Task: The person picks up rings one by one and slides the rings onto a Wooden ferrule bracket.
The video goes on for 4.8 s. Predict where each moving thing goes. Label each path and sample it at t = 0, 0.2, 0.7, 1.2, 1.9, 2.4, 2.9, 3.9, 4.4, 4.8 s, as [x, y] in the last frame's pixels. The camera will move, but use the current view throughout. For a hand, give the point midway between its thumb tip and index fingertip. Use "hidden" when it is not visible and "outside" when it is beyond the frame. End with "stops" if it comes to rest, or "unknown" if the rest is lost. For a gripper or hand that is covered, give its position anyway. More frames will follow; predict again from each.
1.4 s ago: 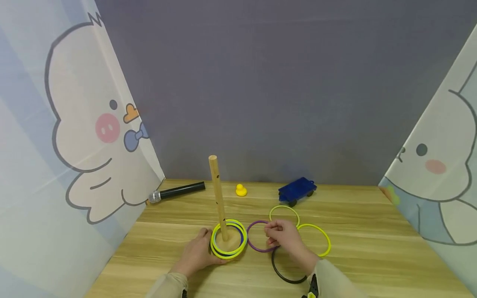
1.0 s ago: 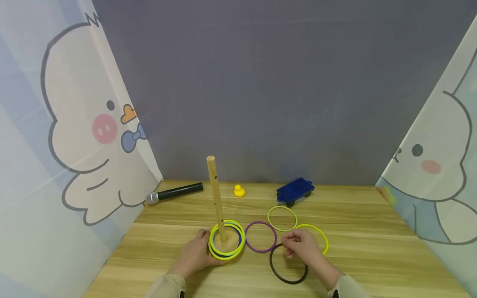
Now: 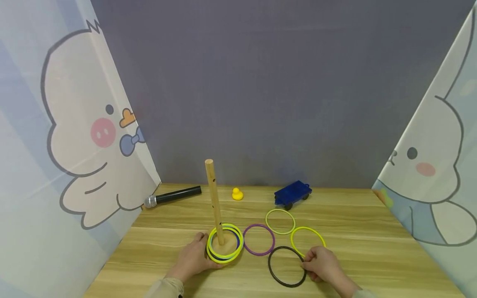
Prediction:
black ring: [287, 267] [290, 269] [295, 276] [294, 271] [284, 241] [277, 226] [270, 210] [234, 184] [219, 173] [218, 178]
right hand: [308, 273] [310, 274] [315, 278] [313, 275] [303, 241] [297, 225] [291, 208] [255, 178] [240, 168] [237, 173]

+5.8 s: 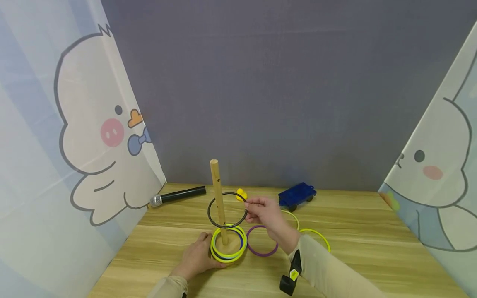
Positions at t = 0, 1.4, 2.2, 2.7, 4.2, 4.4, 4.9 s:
black ring: [227, 210] [226, 242] stops
bright yellow ring: [313, 245] [313, 245] [313, 245] [313, 245] [312, 248] [312, 253] [310, 261]
right hand: [244, 207] [241, 239] [268, 242] [299, 244] [332, 258] [333, 261] [332, 266]

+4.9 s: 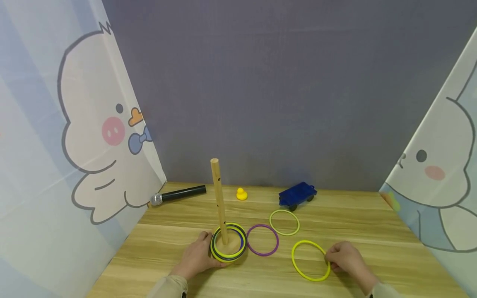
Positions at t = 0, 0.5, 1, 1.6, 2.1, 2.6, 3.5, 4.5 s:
bright yellow ring: [311, 261] [310, 263] [301, 254] [289, 242] [281, 234] [274, 222] [254, 194] [229, 169]
right hand: [332, 266] [329, 267] [321, 259] [309, 244] [300, 235] [295, 224] [276, 193] [251, 166]

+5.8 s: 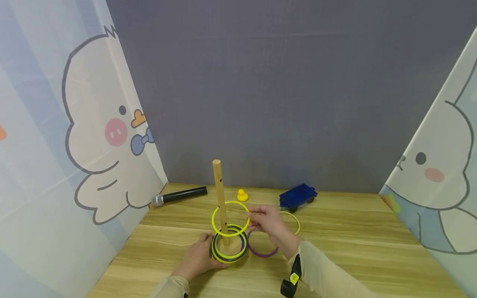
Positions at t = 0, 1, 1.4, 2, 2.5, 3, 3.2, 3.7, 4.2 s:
bright yellow ring: [231, 219] [229, 241] [229, 248] stops
pale yellow-green ring: [285, 224] [285, 224] [285, 224] [285, 224] [285, 224] [291, 232] [294, 236] [300, 251] [299, 253]
right hand: [247, 217] [244, 239] [255, 237] [286, 237] [293, 242] [304, 249] [309, 251] [319, 255] [317, 255]

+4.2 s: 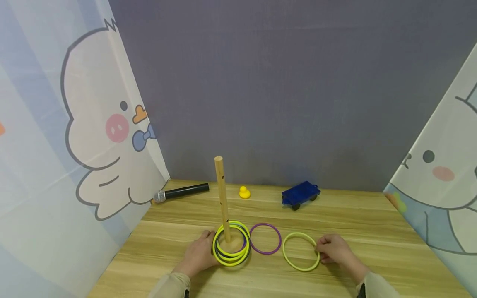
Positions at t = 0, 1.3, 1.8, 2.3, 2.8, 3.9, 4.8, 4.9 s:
pale yellow-green ring: [301, 252] [280, 219] [271, 207] [260, 196] [241, 177] [231, 191] [233, 228] [233, 232]
right hand: [320, 254] [300, 219] [292, 207] [280, 194] [263, 175] [249, 190] [249, 227] [249, 231]

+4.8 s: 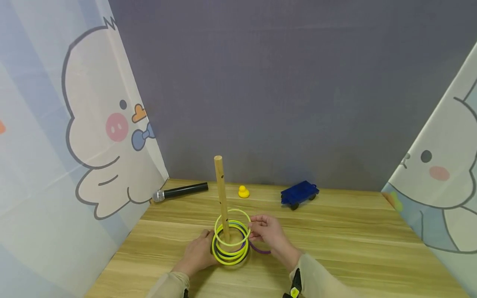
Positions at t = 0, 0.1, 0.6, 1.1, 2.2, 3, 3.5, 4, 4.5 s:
pale yellow-green ring: [233, 227] [232, 231] [231, 237] stops
purple ring: [264, 238] [264, 238] [264, 238] [264, 238] [274, 251] [286, 251] [285, 234] [276, 215] [262, 194]
right hand: [249, 227] [248, 230] [247, 238] [265, 235] [292, 255] [303, 253] [303, 236] [295, 216] [282, 195]

